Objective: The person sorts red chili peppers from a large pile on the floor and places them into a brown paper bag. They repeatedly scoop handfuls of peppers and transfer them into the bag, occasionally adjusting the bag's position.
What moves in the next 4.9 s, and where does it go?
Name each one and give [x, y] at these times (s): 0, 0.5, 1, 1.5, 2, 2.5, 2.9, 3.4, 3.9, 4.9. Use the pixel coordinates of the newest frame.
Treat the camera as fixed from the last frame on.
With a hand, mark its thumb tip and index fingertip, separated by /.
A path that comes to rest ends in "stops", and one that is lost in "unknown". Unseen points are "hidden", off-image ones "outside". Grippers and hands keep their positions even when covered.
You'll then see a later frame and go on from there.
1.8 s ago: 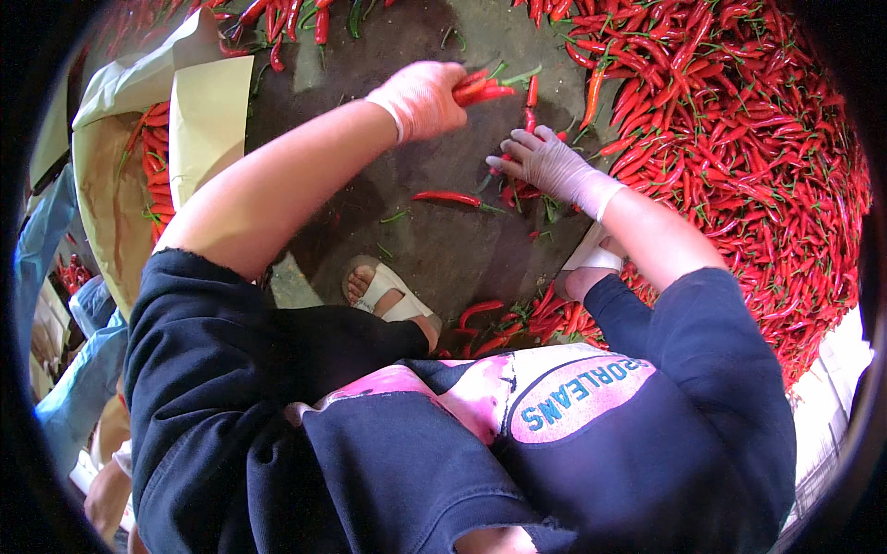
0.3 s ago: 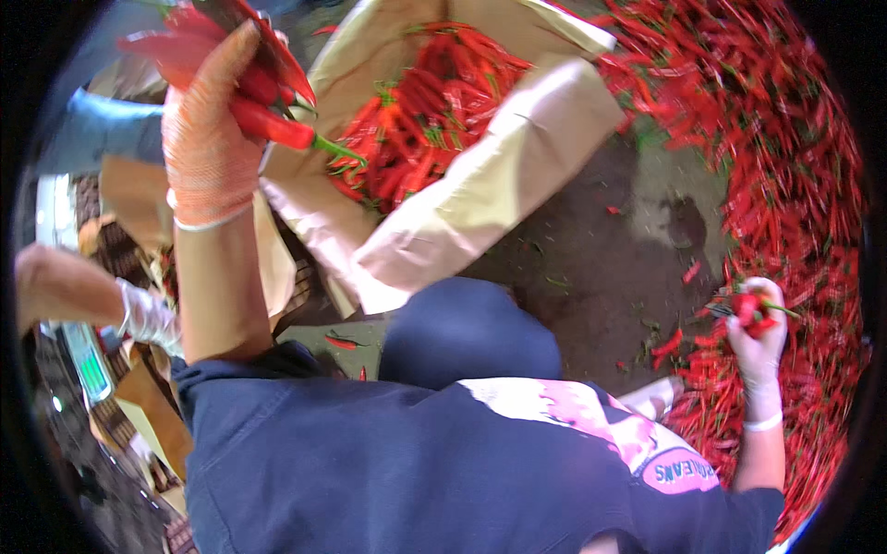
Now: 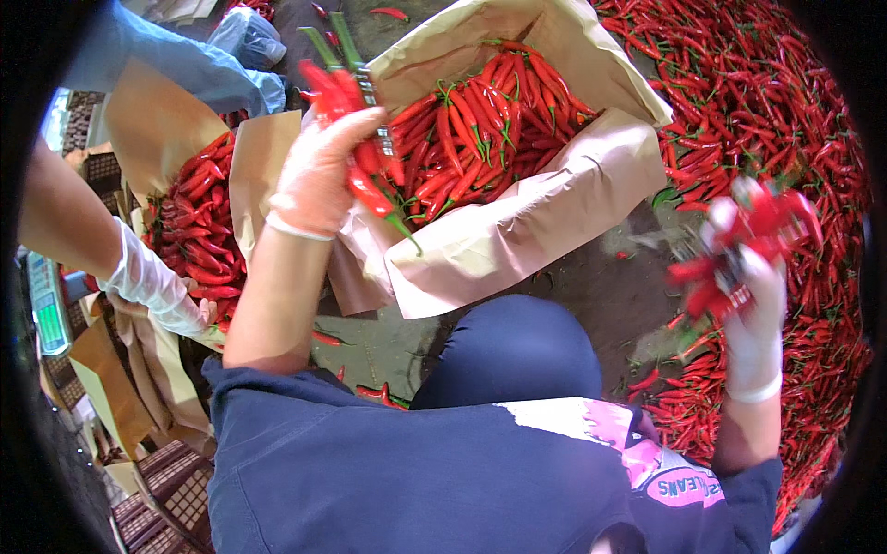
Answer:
bunch of red chilies: [353, 132] [465, 121] [487, 145] hidden hidden hidden hidden hidden hidden hidden
bunch of red chilies: [741, 252] [528, 146] [525, 161] hidden hidden hidden hidden hidden hidden hidden
left hand: [376, 109]/[381, 99] [497, 110]/[515, 105] [490, 117]/[494, 109] [486, 164]/[505, 160] [438, 223]/[434, 224] [424, 235]/[419, 229] [472, 170]/[462, 149] [488, 144]/[486, 133] [464, 135]/[462, 127] [432, 224]/[433, 215]
right hand: [743, 251]/[731, 194] [533, 106]/[526, 101] [704, 243]/[690, 213] [683, 305]/[679, 270] [585, 172]/[577, 162] [508, 150]/[512, 140] [528, 121]/[528, 123] [694, 292]/[692, 283] [715, 361]/[714, 348] [723, 352]/[720, 337]

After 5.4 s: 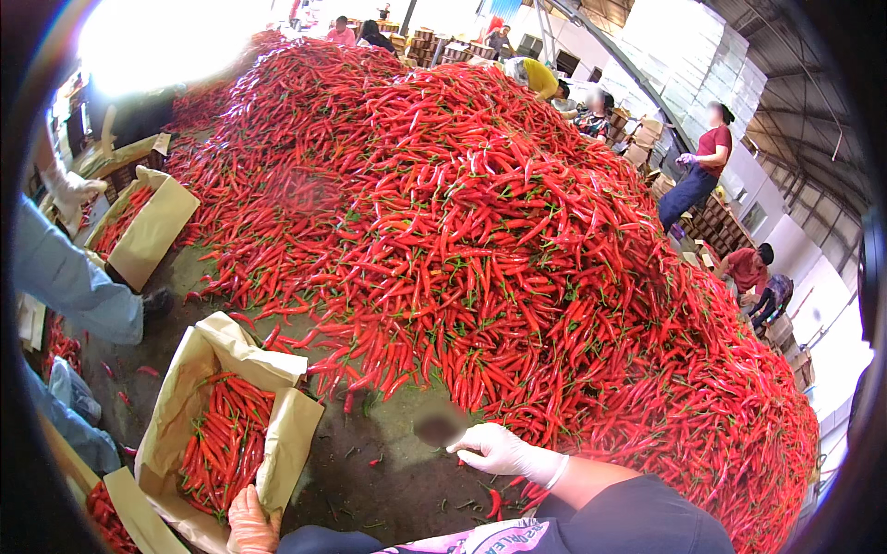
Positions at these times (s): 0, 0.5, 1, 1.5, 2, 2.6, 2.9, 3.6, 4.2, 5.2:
brown paper-lined crate: [227, 436] [227, 435] [226, 438] [222, 437] [241, 431] [269, 436] stops
left hand: [278, 519]/[246, 487] [276, 517]/[247, 487] [260, 506]/[244, 484] [249, 509]/[233, 481] [253, 497]/[246, 458] [448, 392]/[435, 384] [425, 498]/[420, 497] [468, 470]/[472, 464] outside outside
right hand: [460, 456]/[452, 450] [457, 454]/[449, 448] [459, 458]/[452, 454] [571, 384]/[563, 377] [566, 373]/[564, 366] [542, 365]/[549, 350] [514, 386]/[523, 370] [519, 401]/[513, 385] [496, 505]/[495, 502] [511, 460]/[505, 453]

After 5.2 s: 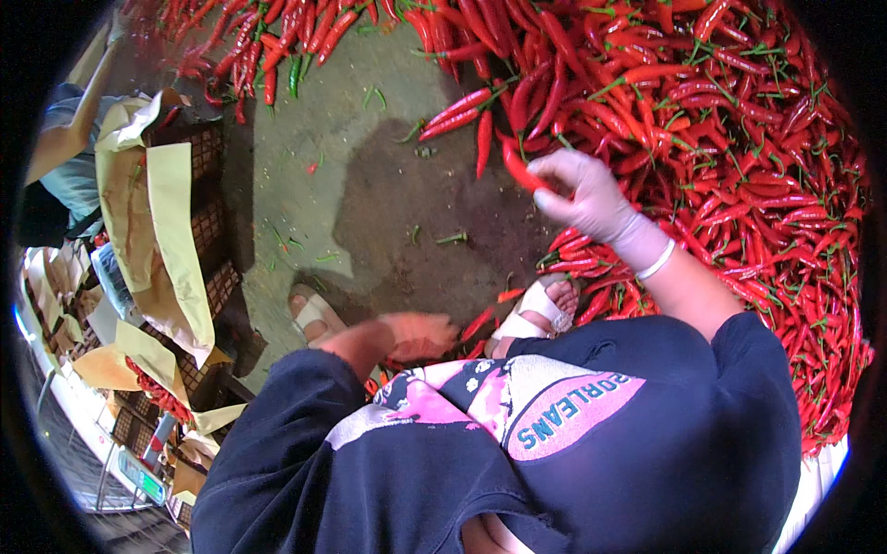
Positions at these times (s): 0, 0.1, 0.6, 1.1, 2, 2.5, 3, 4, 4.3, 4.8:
curved red chili: [524, 172] [492, 202] [460, 229] hidden hidden hidden hidden hidden hidden hidden
bunch of red chilies: hidden hidden hidden hidden [365, 110] [368, 215] [376, 133] [259, 146] [304, 190] [295, 121]
bunch of red chilies: hidden hidden hidden hidden [457, 89] [400, 118] [437, 83] [434, 174] [396, 106] [436, 76]
left hand: [438, 352]/[451, 344] [425, 371]/[431, 362] [509, 39]/outside [327, 212]/[308, 161] [366, 104]/[377, 106] [356, 180]/[344, 174] [394, 147]/[381, 133] [253, 129]/[259, 112] [299, 174]/[291, 167] [309, 111]/[303, 110]
right hand: [534, 197]/[528, 175] [516, 213]/[508, 188] [562, 38]/[569, 2] [477, 137]/[430, 83] [467, 95]/[459, 86] [395, 109]/[379, 78] [435, 81]/[426, 75] [409, 177]/[401, 170] [382, 104]/[383, 94] [407, 103]/[390, 70]

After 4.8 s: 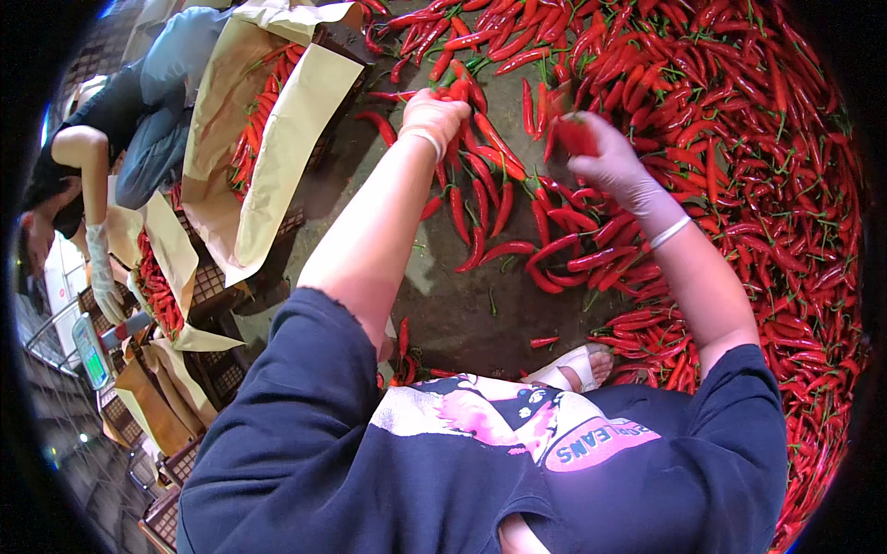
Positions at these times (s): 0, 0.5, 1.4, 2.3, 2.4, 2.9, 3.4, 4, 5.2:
bunch of red chilies: [449, 105] [473, 118] [204, 180] [292, 134] hidden hidden hidden hidden hidden
bunch of red chilies: [571, 136] [501, 101] [282, 125] [313, 131] hidden hidden hidden hidden hidden
bunch of red chilies: hidden hidden hidden hidden hidden [440, 109] [420, 91] [430, 83] [433, 158]
bunch of red chilies: hidden hidden hidden [493, 171] [492, 169] [482, 123] [511, 92] [498, 86] [492, 204]
left hand: [474, 105]/[465, 101] [500, 117]/[480, 115] [177, 165]/[192, 153] [266, 145]/[252, 127] [251, 136]/[241, 115] [440, 150]/[450, 141] [445, 109]/[444, 95] [417, 95]/[420, 84] [426, 178]/[421, 160]
right hand: [572, 151]/[568, 117] [515, 112]/[516, 89] [189, 142]/[217, 108] [493, 181]/[496, 153] [499, 176]/[498, 150] [500, 138]/[498, 125] [528, 100]/[525, 79] [507, 91]/[497, 69] [468, 208]/[488, 206]

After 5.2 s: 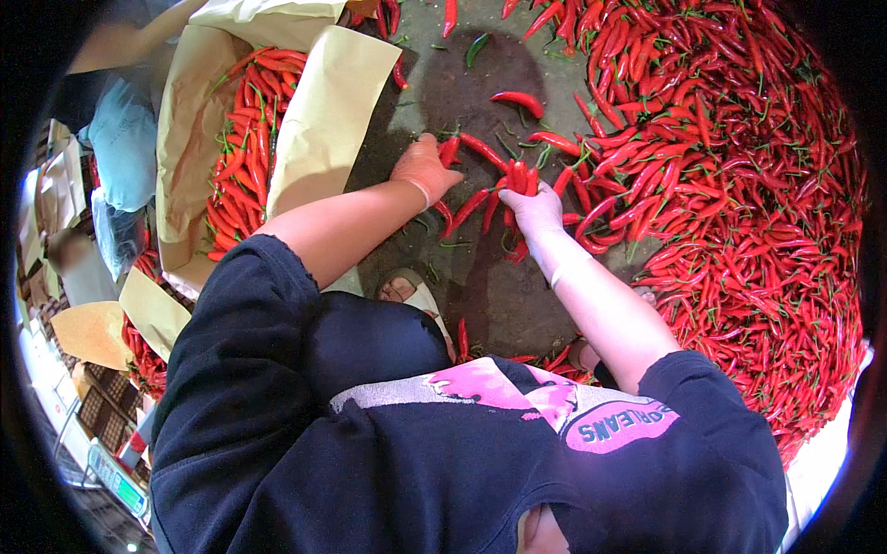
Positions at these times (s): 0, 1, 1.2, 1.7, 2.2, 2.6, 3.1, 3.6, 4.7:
bunch of red chilies: [446, 152] [464, 187] [488, 192] [236, 98] hidden hidden hidden hidden hidden
bunch of red chilies: [520, 186] [495, 182] [534, 183] [230, 69] hidden hidden hidden hidden hidden
bunch of red chilies: hidden hidden hidden hidden hidden hidden hidden [570, 104] [577, 180]
bunch of red chilies: hidden hidden hidden hidden hidden hidden hidden [543, 224] [611, 212]
left hand: [446, 174]/[432, 157] [480, 193]/[476, 196] [515, 193]/[524, 180] [214, 92]/[238, 82] [306, 57]/[264, 42] [259, 42]/[242, 24] [536, 125]/[541, 108] [560, 110]/[560, 99] [567, 194]/[571, 191]
right hand: [500, 195]/[514, 188] [491, 196]/[504, 180] [509, 198]/[520, 173] [216, 48]/[231, 25] [587, 227]/[583, 217] [522, 161]/[523, 140] [521, 228]/[522, 211] [555, 192]/[556, 179] [624, 220]/[623, 205]

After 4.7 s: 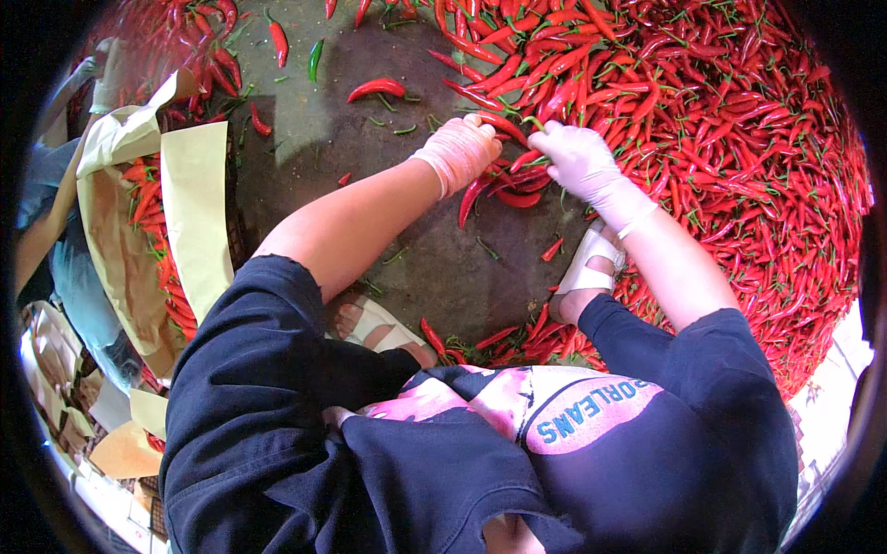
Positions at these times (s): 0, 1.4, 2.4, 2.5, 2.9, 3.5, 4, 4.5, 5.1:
bunch of red chilies: [485, 136] [481, 163] [83, 341] [97, 379] [149, 262] hidden hidden hidden hidden
bunch of red chilies: [535, 155] [561, 153] [202, 183] [62, 295] [152, 242] hidden hidden hidden hidden
bunch of red chilies: hidden hidden hidden hidden hidden hidden hidden [424, 116] [368, 98]
bunch of red chilies: hidden hidden hidden hidden hidden hidden hidden [492, 110] [448, 102]
left hand: [480, 155]/[484, 150] [476, 184]/[475, 157] [82, 346]/[78, 314] [88, 365]/[83, 348] [132, 257]/[126, 247] [171, 240]/[152, 210] [347, 144]/[345, 121] [416, 135]/[409, 113] [363, 112]/[361, 97]
right hand: [552, 158]/[544, 143] [553, 166]/[555, 150] [222, 176]/[229, 98] [54, 256]/[91, 190] [137, 180]/[150, 182] [588, 76]/[600, 56] [491, 166]/[464, 110] [492, 120]/[508, 89] [448, 127]/[464, 104]

